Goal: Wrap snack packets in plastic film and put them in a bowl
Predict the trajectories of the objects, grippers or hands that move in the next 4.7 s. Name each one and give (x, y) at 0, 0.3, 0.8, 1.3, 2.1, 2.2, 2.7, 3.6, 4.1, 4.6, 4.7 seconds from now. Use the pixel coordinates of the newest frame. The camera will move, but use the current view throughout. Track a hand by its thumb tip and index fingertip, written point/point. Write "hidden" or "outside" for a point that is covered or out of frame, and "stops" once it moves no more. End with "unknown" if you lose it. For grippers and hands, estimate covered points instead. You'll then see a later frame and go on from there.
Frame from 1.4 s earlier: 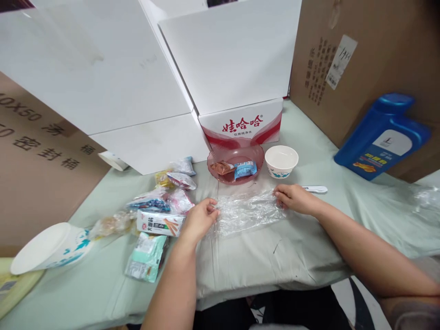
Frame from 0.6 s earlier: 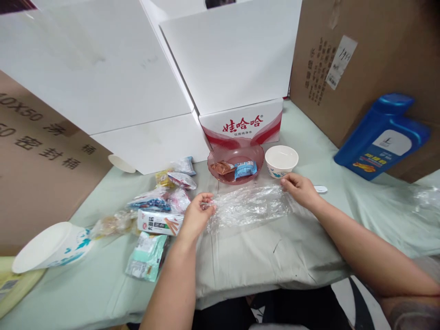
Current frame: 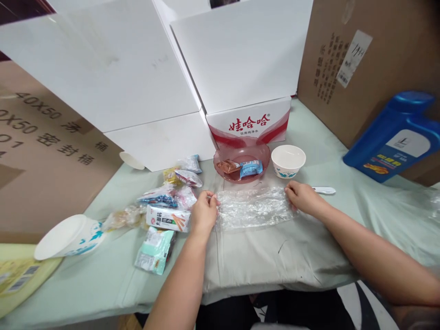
clear plastic film: (253, 206) (254, 206) (259, 205) (256, 207) (256, 208) (257, 207) (259, 209) (269, 217) (261, 215) (259, 209) (258, 214)
left hand: (215, 196)/(215, 197) (218, 197)/(216, 194) (252, 221)/(250, 200) (246, 238)/(242, 224) (228, 204)/(227, 206) (227, 204)/(226, 206) (232, 205)/(236, 199) (269, 250)/(277, 242) (261, 241)/(269, 228) (257, 224)/(257, 223) (250, 216)/(252, 217)
right hand: (286, 189)/(287, 195) (287, 190)/(289, 193) (282, 192)/(282, 189) (288, 222)/(286, 221) (284, 198)/(285, 201) (284, 195)/(284, 195) (287, 206)/(285, 204) (274, 203)/(265, 200) (266, 216)/(257, 208) (268, 229)/(268, 227) (270, 229)/(270, 230)

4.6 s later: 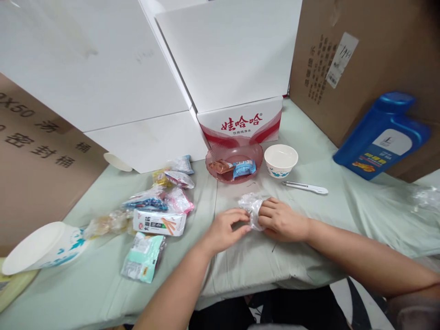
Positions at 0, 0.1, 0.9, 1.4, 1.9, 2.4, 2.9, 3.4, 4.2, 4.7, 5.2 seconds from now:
clear plastic film: (252, 210) (251, 215) (254, 212) (256, 212) (270, 167) hidden hidden hidden hidden hidden hidden
white biscuit stick packet: (159, 223) (159, 223) (159, 223) (159, 223) (159, 223) (159, 223) (156, 224) (215, 214) (256, 207) (257, 206) (248, 215)
clear plastic film: hidden hidden hidden hidden hidden hidden (156, 224) (216, 210) (259, 204) (260, 203) (249, 215)
white utility knife: (306, 188) (306, 188) (306, 188) (306, 188) (306, 188) (306, 188) (306, 188) (306, 188) (291, 187) (303, 196) (314, 195)
left hand: (250, 225)/(251, 224) (243, 217)/(245, 218) (242, 216)/(251, 200) (250, 228)/(254, 225) (243, 218)/(243, 218) (244, 220)/(244, 217) (232, 203)/(229, 196) (242, 216)/(242, 212) (244, 220)/(250, 211) (247, 221)/(246, 215) (241, 210)/(243, 207)
right hand: (262, 229)/(262, 227) (263, 229)/(263, 230) (261, 207)/(261, 205) (261, 211)/(257, 204) (279, 171)/(270, 171) (263, 147)/(271, 152) (168, 230)/(171, 207) (237, 204)/(228, 207) (294, 188)/(286, 183) (307, 192)/(301, 192) (259, 202)/(256, 200)

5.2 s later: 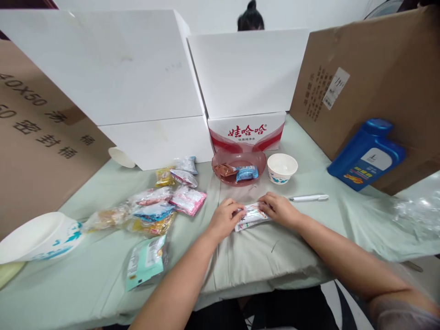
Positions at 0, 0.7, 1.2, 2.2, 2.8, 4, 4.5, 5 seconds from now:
white biscuit stick packet: (251, 215) (254, 207) (250, 207) (253, 205) (251, 209) (260, 220) (240, 153) (243, 160)
clear plastic film: (251, 215) (247, 207) (246, 205) (249, 208) (247, 216) (260, 238) (267, 233) (260, 238)
left hand: (244, 211)/(245, 208) (194, 195)/(191, 195) (236, 211)/(234, 197) (243, 226)/(249, 231) (246, 256)/(253, 252) (244, 240)/(243, 200) (244, 242)/(243, 203) (243, 243)/(241, 204)
right hand: (261, 204)/(258, 203) (286, 187)/(280, 183) (266, 206)/(262, 191) (269, 207)/(258, 197) (267, 211)/(258, 202) (278, 229)/(261, 214) (248, 162)/(240, 143) (255, 210)/(250, 196)

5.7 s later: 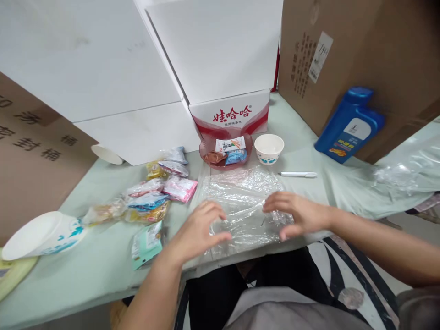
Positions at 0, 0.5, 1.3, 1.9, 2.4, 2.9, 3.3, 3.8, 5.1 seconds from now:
clear plastic film: (244, 209) (249, 212) (243, 201) (246, 204) (250, 204) (248, 199) (249, 198) (265, 212) (257, 203)
left hand: (229, 233)/(224, 222) (203, 242)/(204, 246) (206, 190)/(205, 185) (228, 227)/(230, 208) (209, 217)/(213, 215) (212, 191)/(209, 186) (240, 215)/(237, 193) (266, 246)/(272, 227) (248, 196)/(249, 198)
right hand: (279, 236)/(263, 211) (298, 224)/(289, 224) (272, 178)/(271, 176) (278, 230)/(264, 202) (293, 207)/(287, 207) (280, 190)/(280, 183) (273, 228)/(265, 197) (300, 239)/(287, 238) (246, 185)/(247, 180)

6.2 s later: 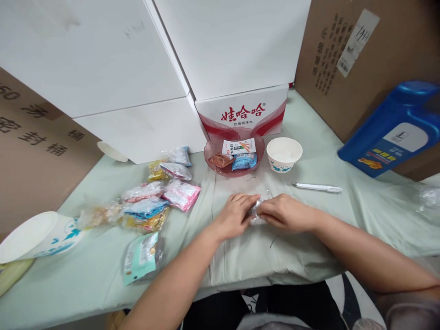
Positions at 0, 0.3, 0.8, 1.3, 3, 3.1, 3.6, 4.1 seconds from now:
clear plastic film: (256, 210) (259, 205) (260, 201) (253, 203) hidden hidden hidden hidden
pink snack packets: (181, 194) (181, 194) (181, 194) (181, 194) (240, 204) (259, 205) (264, 205) (264, 206)
clear plastic film: hidden hidden hidden hidden (239, 203) (258, 204) (264, 204) (264, 205)
white utility knife: (318, 188) (318, 188) (318, 188) (318, 188) (318, 188) (318, 188) (310, 188) (298, 198)
left hand: (254, 216)/(263, 198) (247, 211)/(257, 189) (252, 209)/(253, 199) (248, 204)/(248, 193) (232, 185)/(231, 177) (231, 186)/(232, 181) (251, 213)/(260, 205) (245, 203)/(245, 195)
right hand: (262, 217)/(258, 218) (257, 195)/(260, 195) (270, 182)/(269, 182) (259, 207)/(255, 207) (254, 217)/(237, 198) (270, 218)/(255, 200) (305, 187)/(298, 182) (300, 199)/(289, 194)

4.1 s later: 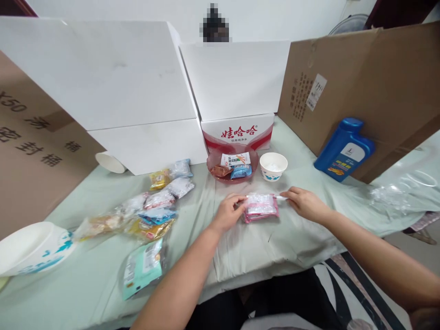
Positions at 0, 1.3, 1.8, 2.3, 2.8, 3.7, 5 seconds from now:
pink snack packets: (261, 206) (255, 212) (255, 216) (251, 217) (250, 213) (233, 149) (233, 156)
clear plastic film: (261, 204) (257, 224) (250, 226) (256, 231) (259, 225) (268, 223) (263, 231)
white utility knife: (287, 198) (310, 197) stops
left hand: (245, 204)/(244, 197) (245, 225)/(247, 209) (225, 191)/(223, 190) (242, 231)/(244, 233) (242, 228)/(242, 198) (247, 240)/(249, 215) unknown
right hand: (288, 199)/(279, 196) (274, 244)/(265, 241) (270, 233)/(264, 232) (260, 220)/(253, 216) (256, 225)/(250, 205) (237, 154)/(237, 141) (264, 226)/(265, 193)

